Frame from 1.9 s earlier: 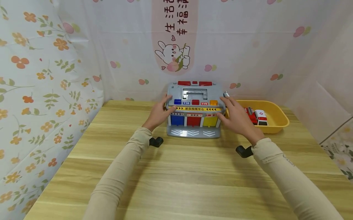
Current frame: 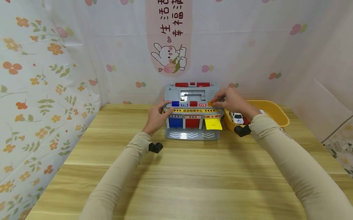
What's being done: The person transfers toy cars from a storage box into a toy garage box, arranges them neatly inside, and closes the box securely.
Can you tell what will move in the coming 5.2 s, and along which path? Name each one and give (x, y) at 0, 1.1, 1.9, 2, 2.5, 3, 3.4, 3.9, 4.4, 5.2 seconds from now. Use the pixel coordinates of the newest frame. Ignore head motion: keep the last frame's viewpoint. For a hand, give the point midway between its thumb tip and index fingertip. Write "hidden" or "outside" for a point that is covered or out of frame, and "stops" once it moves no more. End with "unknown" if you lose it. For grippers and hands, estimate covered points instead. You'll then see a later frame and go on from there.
right hand: (215, 105) (241, 98) (257, 105) (258, 108) (261, 117) (260, 120) (260, 120) (261, 119) (262, 116) (265, 110)

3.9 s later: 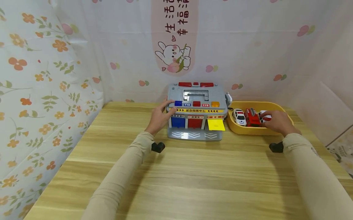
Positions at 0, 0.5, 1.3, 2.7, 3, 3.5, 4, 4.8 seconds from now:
white toy ambulance: (265, 117) (266, 115) (269, 113) (243, 121) (238, 124) (229, 134) (220, 140) (213, 138)
right hand: (264, 121) (265, 117) (269, 112) (243, 123) (238, 127) (230, 136) (220, 140) (213, 142)

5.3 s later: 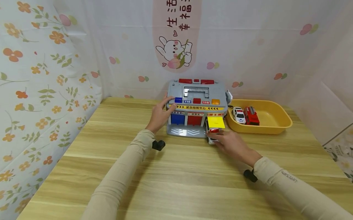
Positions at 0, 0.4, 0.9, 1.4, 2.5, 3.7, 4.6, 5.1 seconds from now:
right hand: (213, 141) (216, 148) (218, 148) (218, 149) (220, 143) (229, 130) (228, 121) (221, 113)

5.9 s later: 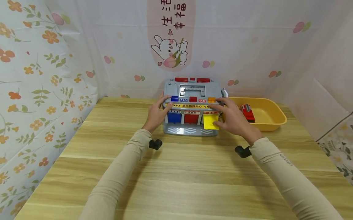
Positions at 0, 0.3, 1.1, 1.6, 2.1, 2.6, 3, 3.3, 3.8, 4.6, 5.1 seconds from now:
right hand: (214, 114) (213, 115) (210, 116) (211, 114) (210, 116) (210, 116) (209, 116) (209, 115) (206, 106) (194, 102) (195, 99)

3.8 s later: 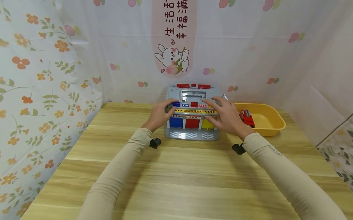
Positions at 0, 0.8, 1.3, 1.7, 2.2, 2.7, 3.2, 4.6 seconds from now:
right hand: (206, 110) (195, 106) (196, 104) (195, 105) (198, 105) (226, 101) (247, 108) (245, 123)

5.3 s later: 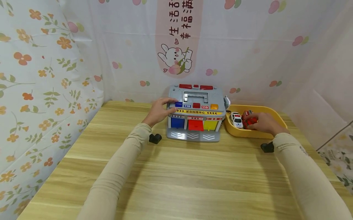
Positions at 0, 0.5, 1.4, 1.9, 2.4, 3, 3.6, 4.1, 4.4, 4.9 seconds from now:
red toy fire truck: (249, 119) (249, 118) (247, 116) (243, 120) (235, 125) (227, 134) (209, 139) (202, 139) (199, 138) (195, 138)
right hand: (249, 123) (248, 122) (246, 120) (244, 124) (237, 132) (228, 140) (209, 147) (200, 145) (197, 142) (194, 143)

